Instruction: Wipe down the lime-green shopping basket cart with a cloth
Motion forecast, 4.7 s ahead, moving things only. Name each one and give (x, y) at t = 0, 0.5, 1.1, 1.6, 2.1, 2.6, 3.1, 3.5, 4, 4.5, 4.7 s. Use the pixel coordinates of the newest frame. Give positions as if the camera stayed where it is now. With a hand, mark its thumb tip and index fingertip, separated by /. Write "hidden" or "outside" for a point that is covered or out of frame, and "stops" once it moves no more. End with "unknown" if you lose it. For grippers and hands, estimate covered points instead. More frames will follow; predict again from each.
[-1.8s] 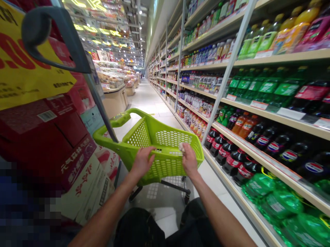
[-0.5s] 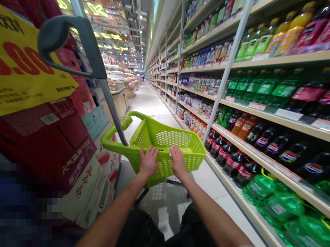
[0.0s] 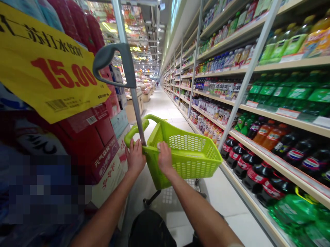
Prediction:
small pale patterned cloth: (159, 146) (145, 150) (168, 167) (173, 163) (172, 160) (183, 152) (195, 159) (208, 161) (214, 173) (201, 168) (199, 159)
left hand: (141, 154)/(143, 140) (137, 154)/(143, 142) (137, 155)/(142, 142) (175, 169)/(174, 168) (172, 175)/(174, 170) (172, 166)/(176, 158) (180, 173)/(185, 163) (184, 174)/(189, 163) (183, 175)/(189, 164) (177, 175)/(182, 163) (176, 175)/(180, 163)
right hand: (164, 154)/(160, 144) (148, 163)/(143, 158) (165, 173)/(159, 171) (176, 160)/(176, 154) (174, 170)/(169, 162) (186, 164)/(179, 157) (197, 170)/(190, 164) (211, 175)/(203, 165) (218, 177)/(212, 167) (205, 177)/(198, 168) (202, 172)/(196, 163)

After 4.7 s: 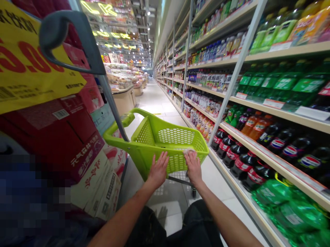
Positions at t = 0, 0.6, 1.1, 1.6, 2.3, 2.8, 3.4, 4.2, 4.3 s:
small pale patterned cloth: (188, 152) (174, 160) (163, 147) (153, 147) (133, 143) (155, 144) (183, 146) (176, 146) (174, 145)
left hand: (164, 169)/(168, 157) (153, 169)/(158, 156) (146, 168)/(151, 155) (133, 169)/(137, 154) (119, 163)/(116, 148) (140, 155)/(143, 142) (143, 153)/(145, 141) stops
right hand: (190, 164)/(185, 156) (178, 167)/(170, 161) (169, 162)/(161, 155) (157, 161)/(150, 155) (135, 158)/(128, 151) (161, 153)/(155, 145) (188, 155)/(182, 147) (181, 154)/(176, 147) (181, 155)/(175, 147)

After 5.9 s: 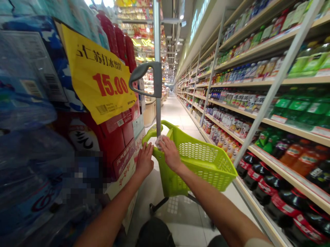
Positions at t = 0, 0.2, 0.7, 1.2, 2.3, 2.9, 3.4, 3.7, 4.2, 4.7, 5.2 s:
lime-green shopping basket cart: (188, 161) (186, 159) (186, 158) stops
small pale patterned cloth: (160, 141) (174, 153) (208, 163) (230, 169) (200, 160) (219, 164) (233, 165) (227, 182) (217, 167) (204, 164) (193, 176)
left hand: (149, 159)/(153, 143) (149, 158)/(153, 144) (167, 166)/(172, 153) (169, 166)/(173, 152) (171, 167)/(174, 154) (172, 168)/(175, 155) (171, 167)/(175, 154) (171, 167)/(175, 154) (171, 173)/(176, 160) (170, 184)/(176, 171) (168, 184)/(173, 170)
right hand: (164, 147)/(158, 140) (180, 161)/(174, 155) (206, 169)/(199, 160) (228, 175)/(223, 167) (203, 170)/(197, 161) (218, 171)/(212, 162) (233, 181)/(229, 171) (229, 191)/(224, 180) (220, 184)/(215, 173) (208, 182)/(201, 171) (198, 185)/(189, 176)

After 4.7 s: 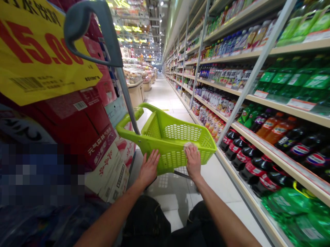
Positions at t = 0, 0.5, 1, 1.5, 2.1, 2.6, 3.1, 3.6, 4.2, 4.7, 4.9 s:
lime-green shopping basket cart: (167, 140) (167, 141) (167, 141) (168, 140) (167, 141) (169, 142) (177, 138) (181, 132) (173, 131) (173, 133) (175, 134)
small pale patterned cloth: (188, 146) (177, 158) (168, 164) (150, 151) (139, 133) (156, 136) (163, 134) (173, 134) (188, 132) (183, 128) (209, 130)
left hand: (153, 168)/(159, 155) (151, 168)/(156, 155) (140, 169)/(144, 155) (130, 170)/(132, 154) (125, 147)/(123, 133) (134, 146)/(136, 132) (144, 143)/(151, 132) (158, 145)/(164, 131) (167, 143)/(176, 132) (160, 139)/(166, 127) (162, 141)/(169, 128)
right hand: (190, 161)/(185, 153) (181, 166)/(173, 158) (171, 166)/(162, 162) (154, 162)/(147, 156) (142, 142)/(137, 134) (157, 146)/(151, 140) (164, 144)/(160, 133) (171, 146)/(165, 135) (186, 147)/(183, 136) (185, 138)/(179, 130) (203, 135)/(199, 126)

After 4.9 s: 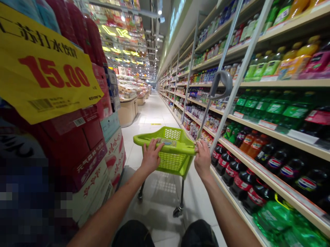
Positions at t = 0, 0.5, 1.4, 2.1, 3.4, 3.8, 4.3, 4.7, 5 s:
small pale patterned cloth: (198, 146) (185, 142) (152, 142) (152, 143) (171, 145) (173, 144) (172, 146) (155, 139) (182, 148)
left hand: (156, 157)/(163, 144) (152, 158)/(157, 145) (154, 147)/(155, 142) (149, 147)/(152, 142) (167, 147)/(171, 143) (169, 148)/(173, 144) (167, 150)/(169, 143) (157, 143)/(157, 139) (175, 151)/(177, 146)
right hand: (193, 151)/(189, 142) (184, 150)/(180, 142) (184, 155)/(182, 144) (185, 155)/(180, 145) (188, 156)/(193, 141) (188, 155)/(194, 142) (187, 156)/(190, 142) (189, 157)/(190, 143) (189, 158)/(189, 145)

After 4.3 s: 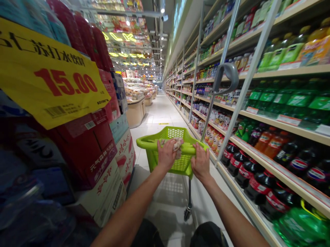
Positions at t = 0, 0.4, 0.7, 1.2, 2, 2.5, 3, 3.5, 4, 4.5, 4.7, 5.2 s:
small pale patterned cloth: (177, 145) (160, 139) (188, 147) (165, 142) (160, 146) (148, 147) (159, 141) (172, 146) (185, 144) (191, 144) (206, 142) (184, 145)
left hand: (173, 150)/(174, 143) (163, 143)/(163, 139) (181, 151)/(183, 146) (163, 146)/(165, 142) (152, 150)/(154, 145) (147, 153)/(150, 147) (160, 146)/(163, 141) (167, 149)/(171, 143) (166, 154)/(166, 143) (165, 151)/(166, 143) stops
right hand: (194, 156)/(197, 141) (196, 157)/(197, 142) (196, 158)/(195, 144) (197, 159)/(197, 144) (197, 159)/(197, 145) (197, 160)/(196, 146) (196, 160)/(194, 146) (192, 158)/(195, 144) (188, 153)/(182, 147) (195, 155)/(188, 148) (209, 142)/(204, 141) (191, 156)/(185, 150)

